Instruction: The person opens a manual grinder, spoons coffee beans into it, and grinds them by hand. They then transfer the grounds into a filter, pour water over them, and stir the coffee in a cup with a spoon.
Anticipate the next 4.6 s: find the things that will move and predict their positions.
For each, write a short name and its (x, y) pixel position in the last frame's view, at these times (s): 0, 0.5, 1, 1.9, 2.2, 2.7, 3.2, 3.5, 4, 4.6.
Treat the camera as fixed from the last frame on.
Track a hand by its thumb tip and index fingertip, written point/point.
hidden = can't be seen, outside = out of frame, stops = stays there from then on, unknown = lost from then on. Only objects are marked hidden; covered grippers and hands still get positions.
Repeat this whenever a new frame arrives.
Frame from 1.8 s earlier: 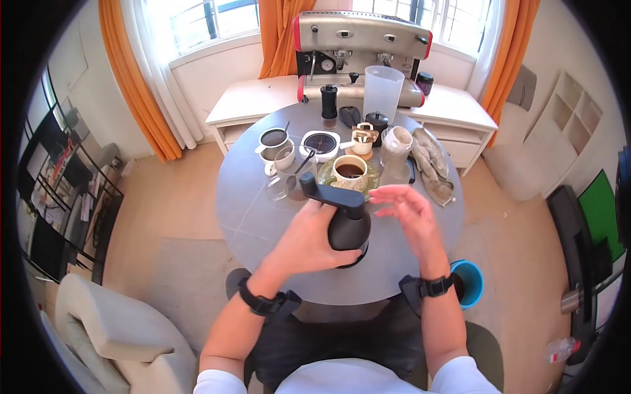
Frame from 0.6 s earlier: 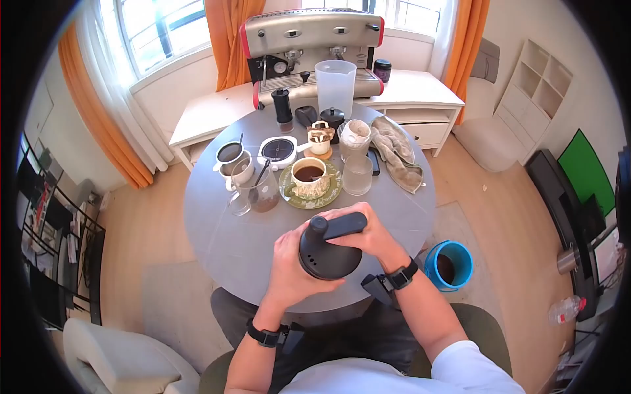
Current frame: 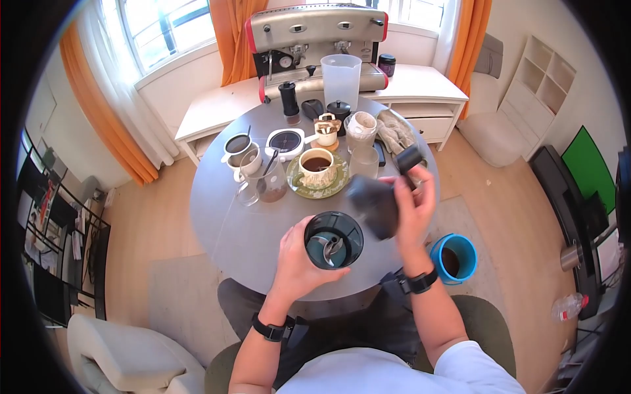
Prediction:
black grinder lid with crank handle: (377, 204) (396, 201) (388, 194) (382, 193) stops
translucent grinder bowl with blades: (333, 240) (332, 236) (336, 215) (326, 214) stops
metal mesh filter cup: (239, 146) (239, 146) (239, 146) (239, 146) (239, 146) (239, 146) (239, 146) (239, 146) (228, 165) (226, 168)
thin metal spoon: (248, 131) (248, 131) (248, 131) (248, 131) (248, 131) (248, 131) (248, 131) (248, 131) (239, 149) (238, 152)
white ceramic mug: (245, 164) (245, 164) (245, 164) (245, 164) (245, 164) (245, 164) (245, 164) (243, 164) (233, 184) (233, 183)
left hand: (343, 269)/(315, 218) (345, 264)/(313, 221) (352, 241)/(309, 202) (321, 299)/(331, 294) (320, 297)/(332, 291) (307, 314)/(334, 300) (214, 217)/(222, 219) (238, 176)/(232, 181) (229, 194)/(224, 201) (212, 172)/(217, 188)
right hand: (394, 178)/(400, 168) (407, 188)/(405, 197) (400, 187)/(404, 198) (343, 275)/(333, 257) (345, 292)/(313, 260) (319, 280)/(331, 278) (336, 265)/(363, 271) (344, 250)/(357, 265) (343, 254)/(357, 265) (341, 256)/(356, 265)

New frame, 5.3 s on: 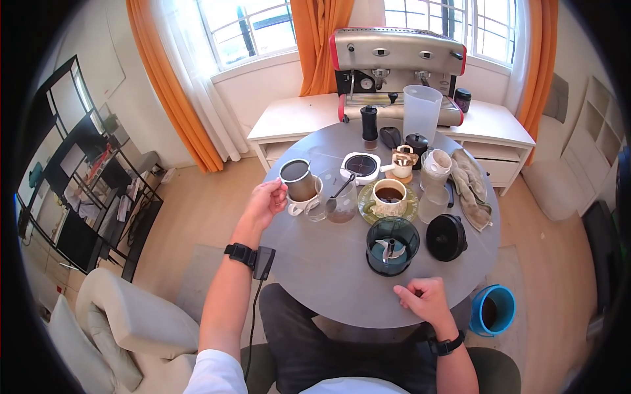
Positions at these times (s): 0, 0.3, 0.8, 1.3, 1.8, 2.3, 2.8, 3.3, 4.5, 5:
metal mesh filter cup: (298, 178) (299, 178) (302, 178) (307, 164) (383, 205) (380, 212) (391, 224) (396, 233) (386, 223) (366, 213)
thin metal spoon: hidden hidden hidden (328, 155) (393, 225) (403, 237) (423, 256) (429, 266) (415, 249) (424, 236)
left hand: (278, 178)/(284, 189) (281, 178)/(286, 189) (284, 178)/(289, 190) (288, 173)/(295, 188) (361, 223)/(365, 239) (365, 241)/(363, 247) (370, 253)/(361, 255) (371, 261)/(365, 258) (365, 243)/(358, 254) (345, 229)/(345, 247)
right hand: (397, 289)/(406, 300) (397, 289)/(406, 301) (395, 289)/(406, 300) (397, 291)/(407, 302) (403, 241)/(416, 251) (410, 247)/(418, 250) (433, 268)/(436, 269) (437, 279)/(441, 280) (415, 261)/(421, 262) (443, 258)/(449, 261)

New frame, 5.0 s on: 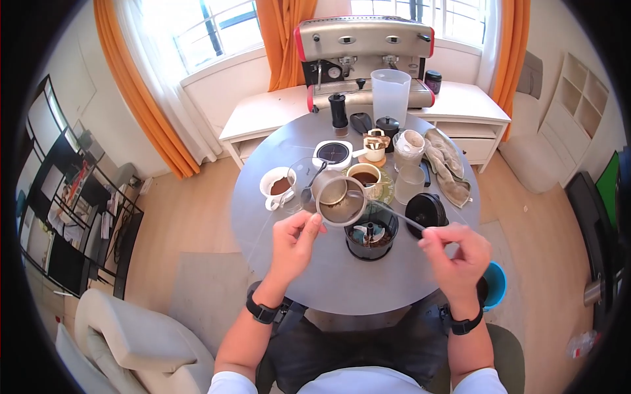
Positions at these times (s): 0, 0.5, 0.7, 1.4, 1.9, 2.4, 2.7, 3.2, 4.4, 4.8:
black grinder lid with crank handle: (426, 212) (426, 212) (426, 212) (426, 212) (426, 212) (426, 212) (426, 212) (426, 212) (417, 223) (437, 242)
translucent grinder bowl with blades: (371, 231) (371, 231) (371, 231) (371, 231) (371, 231) (371, 231) (367, 228) (352, 230) (367, 234) (359, 249)
metal mesh filter cup: (339, 199) (264, 170) (269, 170) (274, 173) stops
thin metal spoon: (399, 215) (389, 240) (387, 239) (374, 241) (381, 230) (393, 238) (391, 230) (339, 168) hidden hidden
left hand: (320, 217)/(322, 235) (241, 175)/(248, 186) (247, 173)/(254, 183) (281, 197)/(277, 196) (293, 214)/(286, 201) (358, 258)/(342, 201) (369, 253)/(344, 194) (277, 222)/(263, 203) (381, 259)/(341, 204) (371, 270)/(347, 221)
right hand: (422, 235)/(429, 238) (412, 239)/(416, 239) (411, 238)/(414, 238) (387, 243)/(392, 243) (397, 236)/(402, 232) (413, 241)/(418, 236) (410, 239)/(415, 237) (370, 165)/(366, 164) (432, 225)/(436, 226) (445, 209)/(445, 216)

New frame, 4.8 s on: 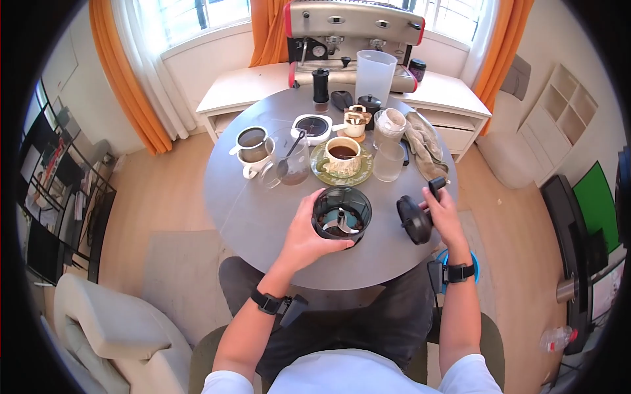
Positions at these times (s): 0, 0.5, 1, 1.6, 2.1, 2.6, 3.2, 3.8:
black grinder lid with crank handle: (416, 219) (334, 210) (335, 211) (337, 211) (338, 217) (341, 214) (348, 225) (395, 225)
translucent grinder bowl with blades: (341, 216) (328, 236) (315, 236) (308, 233) (306, 235) hidden hidden hidden
left hand: (350, 242)/(326, 191) (350, 245)/(326, 196) (350, 245)/(325, 195) (357, 242)/(321, 198) (355, 245)/(324, 199) (362, 243)/(325, 204) (361, 257)/(346, 200) (394, 260)/(382, 192)
right hand: (425, 187)/(424, 194) (336, 186)/(339, 166) (341, 181)/(333, 165) (348, 181)/(341, 171) (344, 191)/(336, 181) (355, 180)/(356, 166) (336, 210)/(355, 191) (406, 178)/(419, 185)

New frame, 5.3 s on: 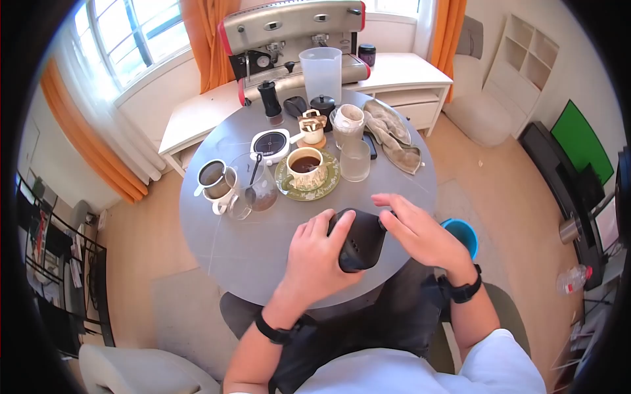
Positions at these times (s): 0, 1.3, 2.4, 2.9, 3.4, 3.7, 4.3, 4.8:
black grinder lid with crank handle: (363, 239) (371, 239) (375, 235) (333, 220) (331, 222) (332, 224) (360, 231) (341, 216)
translucent grinder bowl with blades: (335, 223) (348, 229) (319, 244) (304, 249) (303, 250) (304, 250) stops
left hand: (358, 264)/(352, 212) (363, 268)/(363, 220) (369, 264)/(371, 223) (327, 258)/(335, 190) (323, 260)/(336, 190) (337, 262)/(328, 197) (352, 255)/(344, 199) (328, 254)/(341, 191)
right hand: (387, 206)/(388, 200) (387, 174)/(393, 210) (389, 187)/(398, 214) (383, 227)/(362, 204) (370, 245)/(360, 224) (343, 242)/(354, 211) (380, 190)/(401, 175) (368, 228)/(369, 192)

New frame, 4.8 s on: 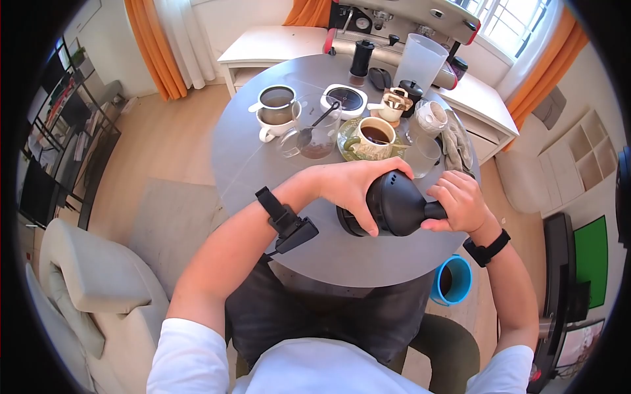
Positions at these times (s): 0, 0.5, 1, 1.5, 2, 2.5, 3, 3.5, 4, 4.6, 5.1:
black grinder lid with crank handle: (398, 203) (407, 231) (395, 214) (386, 201) (412, 233) (393, 210) (395, 204) (411, 234) (392, 201) (397, 217) (401, 219)
translucent grinder bowl with blades: (352, 219) (381, 214) (365, 215) (349, 217) (386, 213) (350, 228) (350, 223) (388, 218) (351, 218) hidden hidden
left hand: (370, 234)/(410, 180) (389, 256)/(404, 205) (374, 247)/(406, 182) (359, 235)/(407, 177) (391, 256)/(414, 208) (367, 236)/(408, 177) (371, 236)/(409, 178) (392, 258)/(414, 212) (365, 235)/(409, 176) (382, 252)/(406, 190) (386, 250)/(401, 184)
right hand: (417, 227)/(434, 194) (422, 204)/(443, 205) (467, 203)/(464, 173) (403, 245)/(413, 211) (435, 184)/(443, 203) (424, 229)/(457, 207) (417, 212)/(440, 202) (442, 212)/(449, 219) (438, 244)/(418, 206) (399, 235)/(432, 214) (428, 204)/(441, 188)

